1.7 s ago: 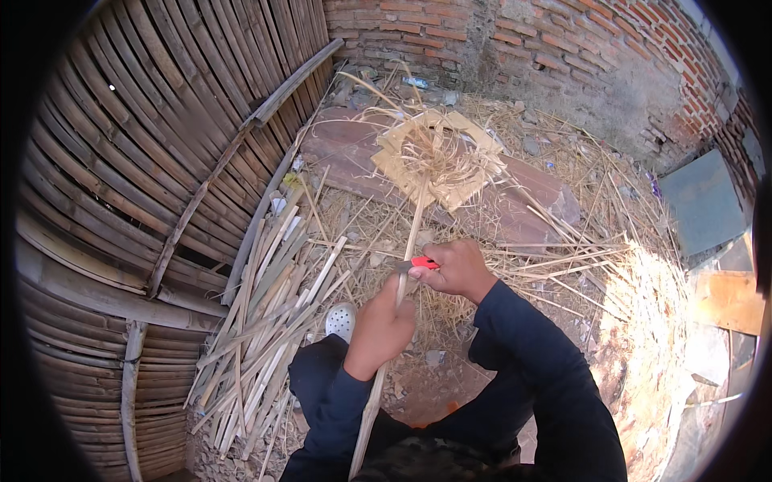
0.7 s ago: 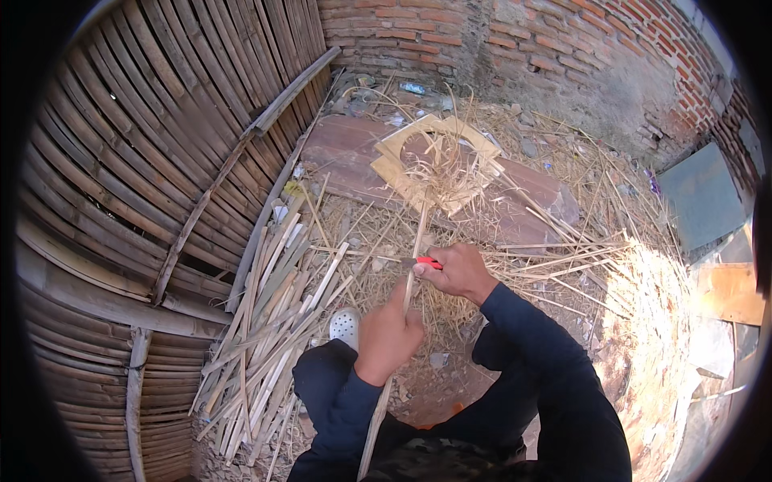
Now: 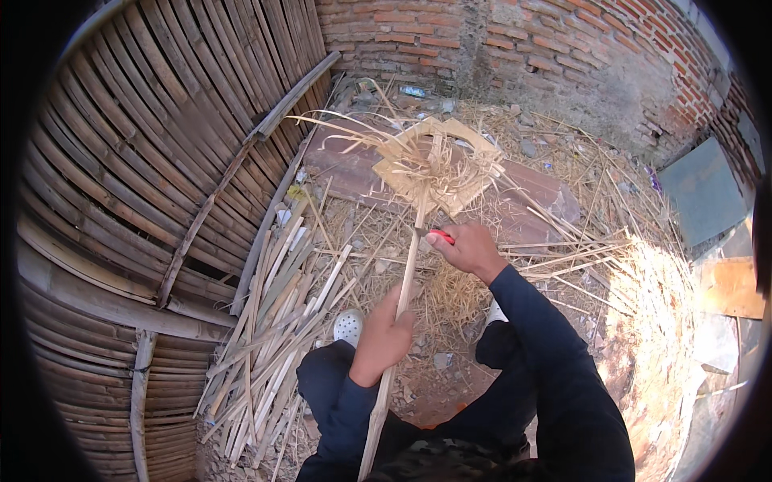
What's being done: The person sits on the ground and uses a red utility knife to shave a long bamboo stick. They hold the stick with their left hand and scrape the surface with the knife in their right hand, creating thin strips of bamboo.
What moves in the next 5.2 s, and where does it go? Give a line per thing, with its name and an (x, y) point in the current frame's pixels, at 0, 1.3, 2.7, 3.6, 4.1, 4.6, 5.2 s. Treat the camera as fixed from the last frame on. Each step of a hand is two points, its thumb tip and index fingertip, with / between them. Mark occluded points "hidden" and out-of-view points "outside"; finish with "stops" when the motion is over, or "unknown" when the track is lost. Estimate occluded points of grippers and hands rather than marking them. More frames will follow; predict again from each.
long bamboo stick: (404, 299) (420, 304) (410, 314) (414, 317) (421, 312) (410, 308) (239, 116)
red utility knife: (443, 236) (463, 211) (442, 236) (449, 234) (459, 223) (476, 222) (489, 225)
left hand: (412, 314)/(411, 279) (415, 335)/(411, 296) (411, 343)/(405, 304) (415, 341)/(408, 300) (423, 343)/(415, 304) (416, 308)/(424, 302) outside
right hand: (430, 240)/(453, 247) (440, 218)/(460, 227) (429, 238)/(452, 238) (425, 248)/(448, 249) (443, 228)/(466, 231) (457, 221)/(476, 236) (474, 223)/(484, 235)

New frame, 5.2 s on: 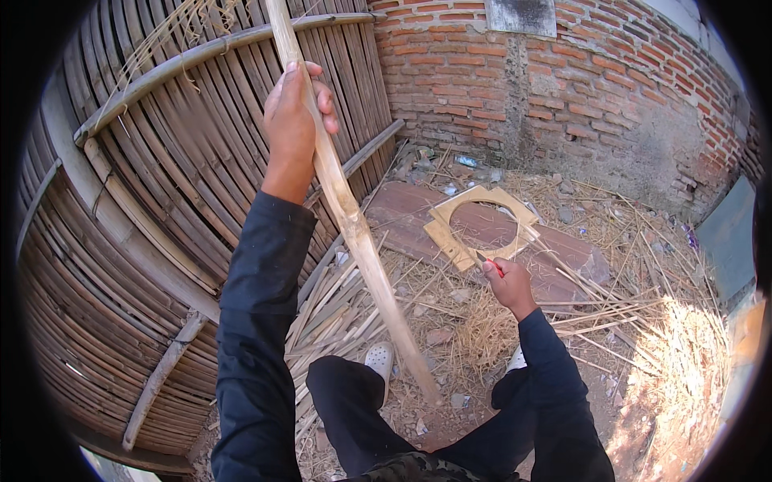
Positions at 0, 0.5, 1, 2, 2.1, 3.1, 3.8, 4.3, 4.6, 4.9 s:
long bamboo stick: (328, 169) (371, 233) (431, 270) (507, 258) (514, 251) (451, 284) (439, 296) (446, 299) (454, 302) (458, 305)
red utility knife: (496, 268) (485, 266) (499, 261) (587, 246) (588, 240) (497, 257) (459, 292) (474, 274) (490, 262) (495, 262)
left hand: (290, 71)/(317, 77) (337, 241)/(361, 220) (391, 285)/(410, 275) (375, 313)/(375, 297) (391, 313)/(386, 292) (448, 305)/(457, 315) (440, 318)/(447, 314) (444, 325)/(450, 320) (450, 327)/(458, 317) (457, 326)/(464, 316)
right hand: (482, 264)/(493, 277) (493, 243)/(469, 256) (495, 240)/(489, 259) (590, 223)/(579, 237) (598, 214)/(586, 230) (484, 255)/(493, 264) (444, 299)/(470, 296) (458, 281)/(482, 275) (475, 267)/(497, 264) (481, 265)/(503, 261)

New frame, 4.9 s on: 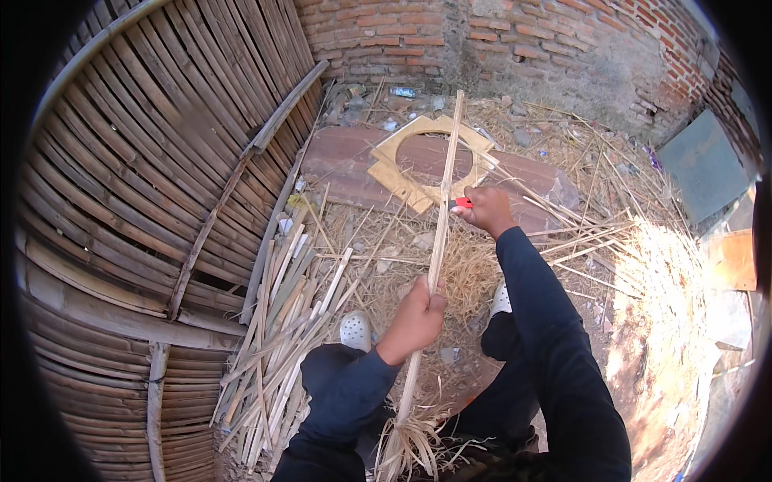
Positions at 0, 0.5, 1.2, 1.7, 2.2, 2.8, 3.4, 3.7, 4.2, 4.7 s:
long bamboo stick: (434, 268) (426, 257) (399, 268) (402, 270) (403, 272) (412, 270) (411, 266) (398, 265) (403, 262) (398, 257)
red utility knife: (463, 204) (457, 216) (423, 269) (423, 252) (425, 258) (438, 224) (445, 234) (422, 272) (423, 271) (421, 259)
left hand: (438, 294)/(443, 280) (430, 299)/(436, 281) (408, 298)/(416, 279) (413, 305)/(418, 284) (409, 301)/(416, 276) (418, 308)/(416, 283) (412, 311)/(417, 282) (401, 306)/(409, 284) (404, 315)/(413, 295) (404, 313)/(411, 285)
right hand: (448, 210)/(472, 201) (446, 198)/(458, 218) (407, 286)/(436, 270) (412, 250)/(443, 237) (410, 265)/(436, 260) (422, 238)/(444, 225) (436, 203)/(451, 243) (404, 281)/(426, 277) (406, 281)/(434, 273) (405, 282)/(435, 256)

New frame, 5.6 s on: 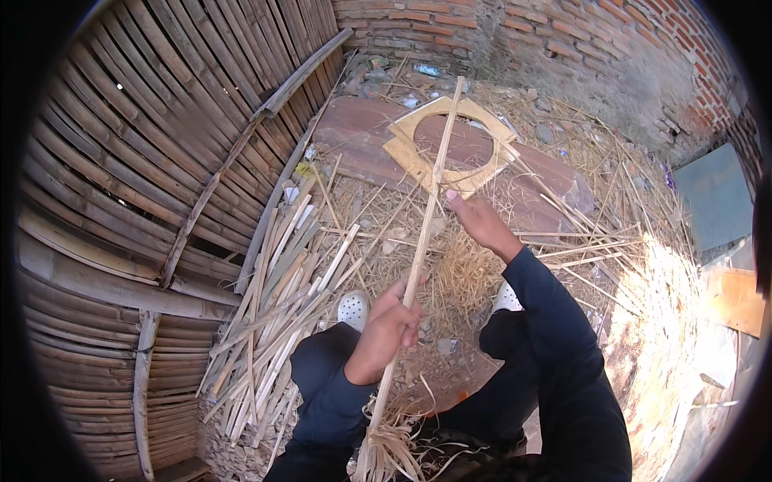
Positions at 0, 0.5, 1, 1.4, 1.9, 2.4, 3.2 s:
long bamboo stick: (419, 259) (417, 252) (408, 254) (405, 256) (411, 257) (408, 246) (411, 268)
red utility knife: (458, 202) (439, 283) (429, 270) (428, 254) (436, 224) (434, 256) hidden
left hand: (412, 315)/(422, 278) (401, 330)/(420, 278) (402, 332)/(416, 280) (402, 331)/(411, 269) (410, 321)/(417, 266) (401, 313)/(416, 255) (389, 287)/(424, 246)
right hand: (447, 198)/(467, 227) (416, 297)/(441, 275) (408, 292)/(443, 264) (408, 275)/(443, 244) (416, 246)/(445, 221) (432, 220)/(446, 267) (509, 380)/(509, 385)

